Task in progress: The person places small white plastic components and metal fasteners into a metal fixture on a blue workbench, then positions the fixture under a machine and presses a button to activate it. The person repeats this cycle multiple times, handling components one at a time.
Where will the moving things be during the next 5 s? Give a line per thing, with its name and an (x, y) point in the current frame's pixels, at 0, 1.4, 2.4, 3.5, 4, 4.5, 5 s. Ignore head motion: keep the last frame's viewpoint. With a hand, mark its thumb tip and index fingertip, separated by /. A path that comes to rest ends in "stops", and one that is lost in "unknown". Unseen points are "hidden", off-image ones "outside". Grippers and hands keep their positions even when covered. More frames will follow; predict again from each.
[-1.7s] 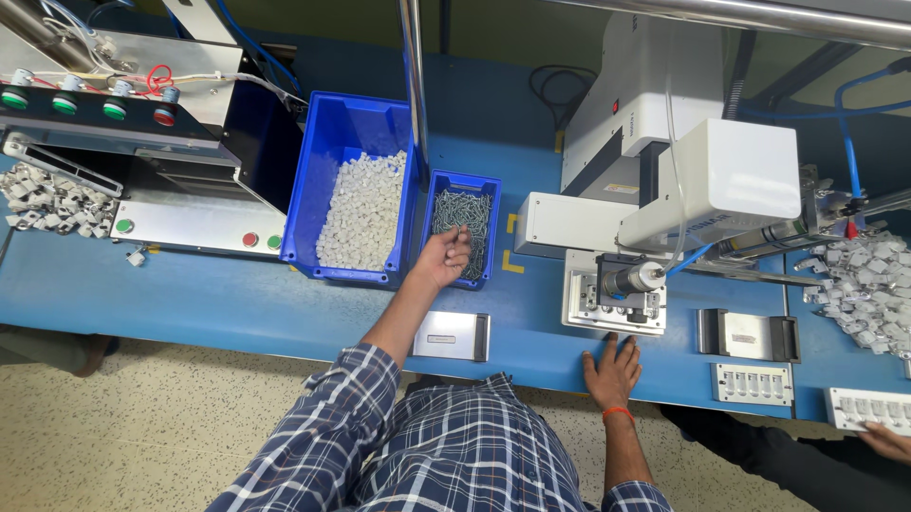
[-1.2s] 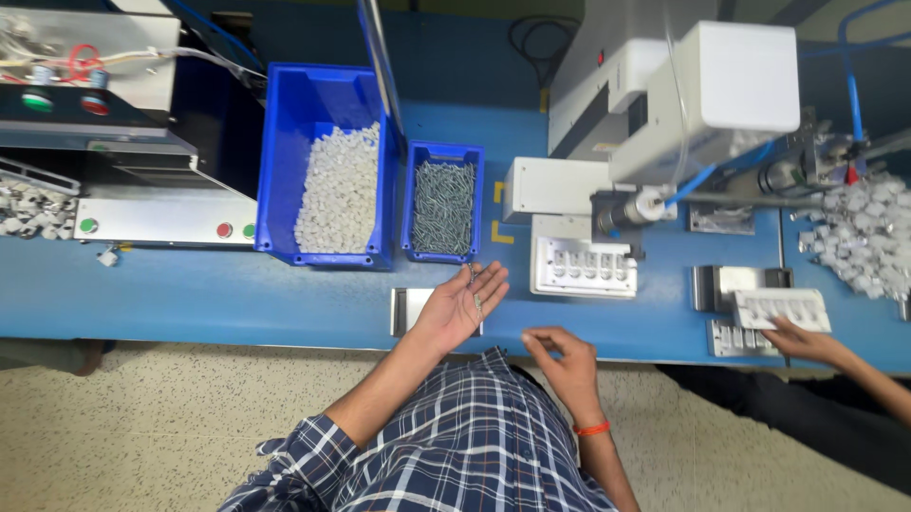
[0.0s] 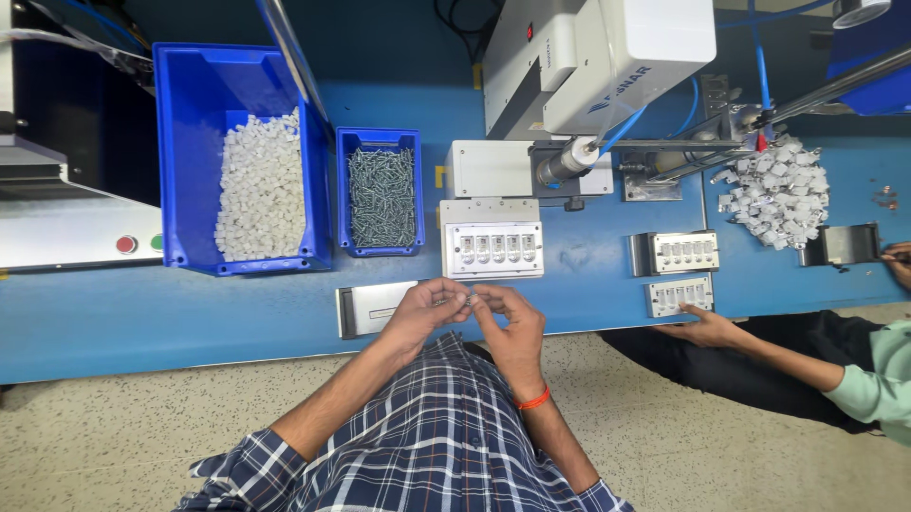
handful of small metal springs: (455, 300) (445, 292) (451, 292) (450, 280) (432, 292) (447, 291) (464, 290)
left hand: (463, 296)/(468, 295) (447, 285)/(456, 282) (454, 285)/(462, 279) (454, 271)/(462, 266) (438, 280)/(451, 285) (451, 276)/(463, 290) (473, 287)/(476, 301)
right hand: (476, 300)/(479, 287) (532, 246)/(535, 237) (464, 288)/(470, 280) (519, 256)/(524, 249) (516, 246)/(520, 238) (494, 272)/(517, 231) (481, 294)/(482, 283)

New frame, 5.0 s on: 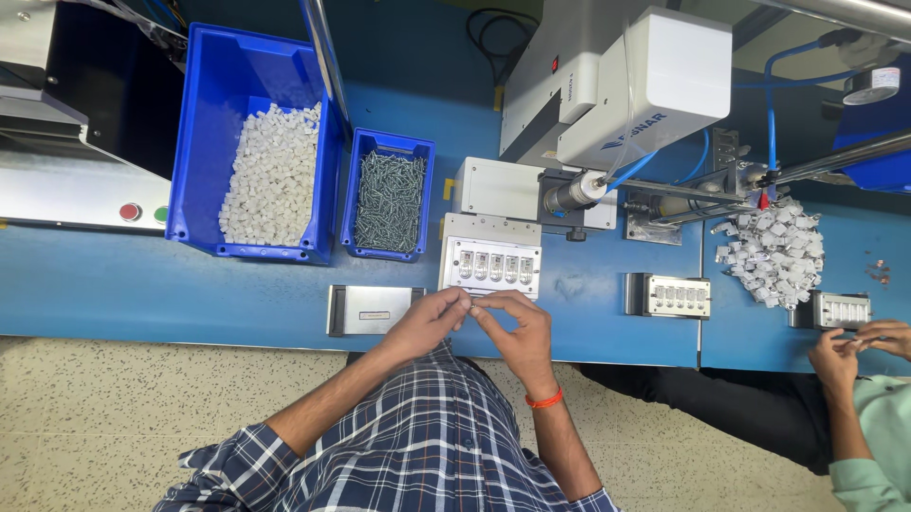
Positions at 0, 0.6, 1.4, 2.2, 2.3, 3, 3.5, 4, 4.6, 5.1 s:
handful of small metal springs: (458, 304) (438, 317) (430, 306) (441, 312) (440, 312) (421, 311) (420, 311) (431, 314) (431, 297) (399, 296)
left hand: (468, 303)/(469, 317) (435, 308)/(453, 304) (439, 307)/(445, 297) (446, 311)/(447, 297) (446, 309)/(446, 296) (437, 319)/(439, 303) (432, 315)/(438, 301) (442, 321)/(446, 310) (438, 309)/(442, 301) (408, 295)/(418, 289)
right hand: (476, 311)/(477, 300) (503, 264)/(507, 257) (479, 279)/(496, 245) (458, 319)/(456, 308) (460, 317)/(460, 308) (482, 265)/(484, 258) (465, 279)/(491, 242) (449, 312)/(443, 295) (465, 288)/(465, 279) (464, 260)/(467, 254)

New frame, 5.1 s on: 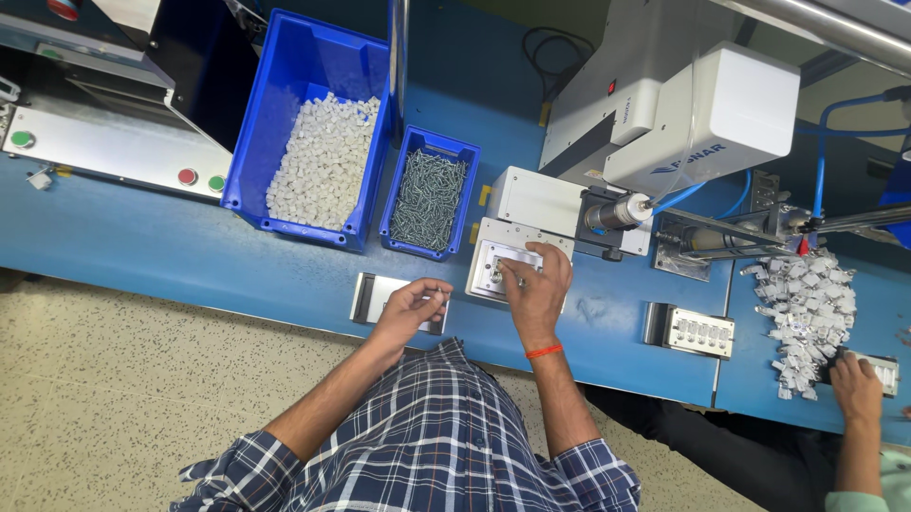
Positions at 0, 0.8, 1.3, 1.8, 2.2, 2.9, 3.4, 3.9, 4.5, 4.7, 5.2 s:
five-slot metal fixture plate: (515, 274) (522, 287) (475, 307) (398, 305) stops
handful of small metal springs: (433, 296) (423, 230) hidden hidden hidden hidden hidden hidden hidden hidden hidden
handful of small white plastic components: hidden hidden hidden hidden (324, 196) (312, 182) (310, 182) (349, 287) (380, 316) (367, 309) (364, 317)
left hand: (442, 296)/(452, 291) (435, 235)/(417, 211) (334, 320)/(331, 306) (292, 257)/(293, 243) (350, 219)/(346, 186) (310, 164)/(328, 168) (307, 161)/(319, 171) (352, 267)/(356, 288) (390, 303)/(383, 331) (371, 290)/(374, 315) (367, 312)/(378, 313)
right hand: (501, 269)/(505, 264) (513, 311)/(527, 249) (473, 334)/(484, 269) (394, 326)/(395, 275) (395, 329)/(397, 278) (401, 320)/(415, 286) (408, 319)/(414, 294) (387, 314)/(389, 289) (414, 316)/(413, 302) (434, 308)/(431, 299) (432, 307)/(433, 301)

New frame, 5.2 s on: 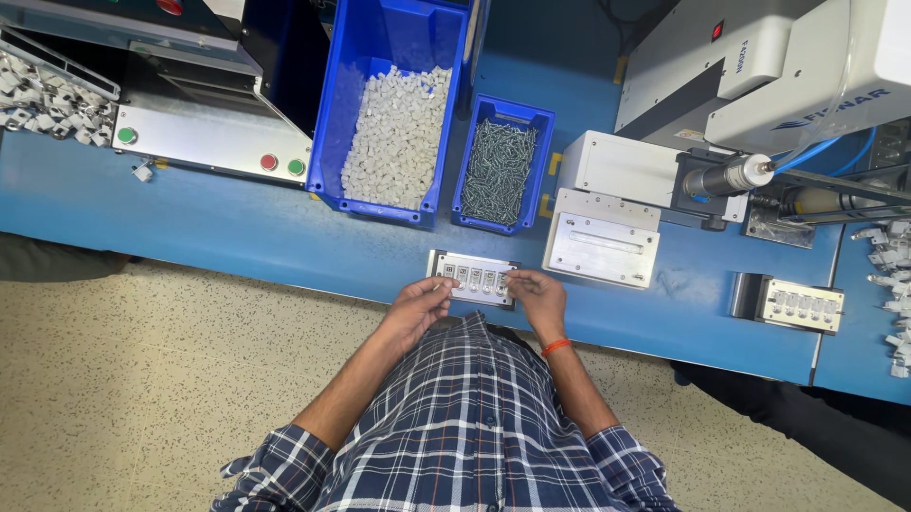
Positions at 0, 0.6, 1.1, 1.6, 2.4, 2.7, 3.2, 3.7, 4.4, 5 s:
right hand: (509, 280)/(509, 274) (506, 278)/(506, 273) (483, 292)/(483, 273) (502, 281)/(502, 273) (492, 275)/(494, 269) (492, 272)/(495, 264) (460, 296)/(458, 283) (487, 273)/(488, 265) (484, 266)/(486, 259) (472, 275)/(471, 266)

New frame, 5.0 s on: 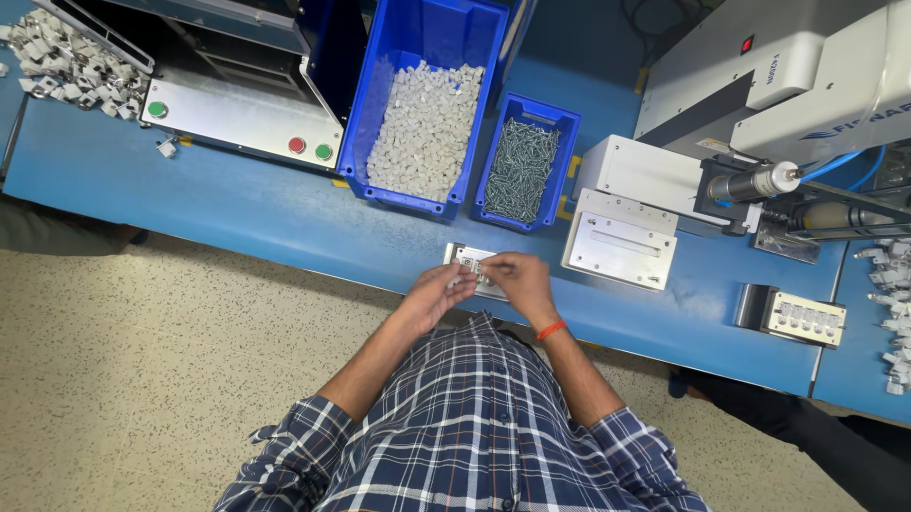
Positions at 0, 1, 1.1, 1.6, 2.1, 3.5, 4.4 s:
handful of small white plastic components: (460, 279) (438, 280) (438, 280) (447, 276) (453, 276) hidden hidden
left hand: (458, 268)/(467, 272) (432, 274)/(442, 271) (431, 275)/(441, 270) (436, 272)/(449, 263) (455, 272)/(467, 264) (408, 270)/(414, 264) (439, 277)/(442, 265)
right hand: (484, 272)/(483, 263) (483, 270)/(485, 264) (482, 269)/(485, 263) (483, 267)/(487, 260) (457, 276)/(452, 261) (466, 270)/(470, 264) (464, 271)/(468, 264)

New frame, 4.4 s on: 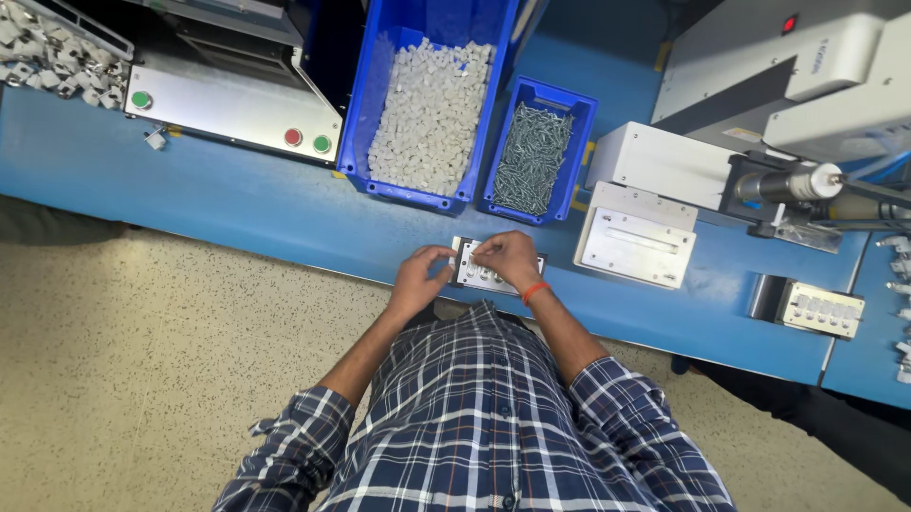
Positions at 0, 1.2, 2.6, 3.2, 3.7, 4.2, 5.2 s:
five-slot metal fixture plate: (500, 269) (507, 271) (470, 279) (473, 257) (475, 245) (500, 269) (777, 316)
bunch of white switch assemblies: (498, 270) (504, 269) (389, 239) (52, 112) hidden hidden hidden
left hand: (449, 268)/(453, 254) (497, 275)/(497, 257) (390, 207)/(408, 198) (4, 113)/(34, 100) (278, 180)/(283, 185) (439, 284)/(423, 229) (427, 251)/(422, 161)
right hand: (474, 260)/(478, 253) (526, 277)/(532, 262) (373, 258)/(355, 224) (435, 256)/(439, 227) (450, 277)/(461, 231) (491, 291)/(492, 250) (774, 320)/(787, 297)

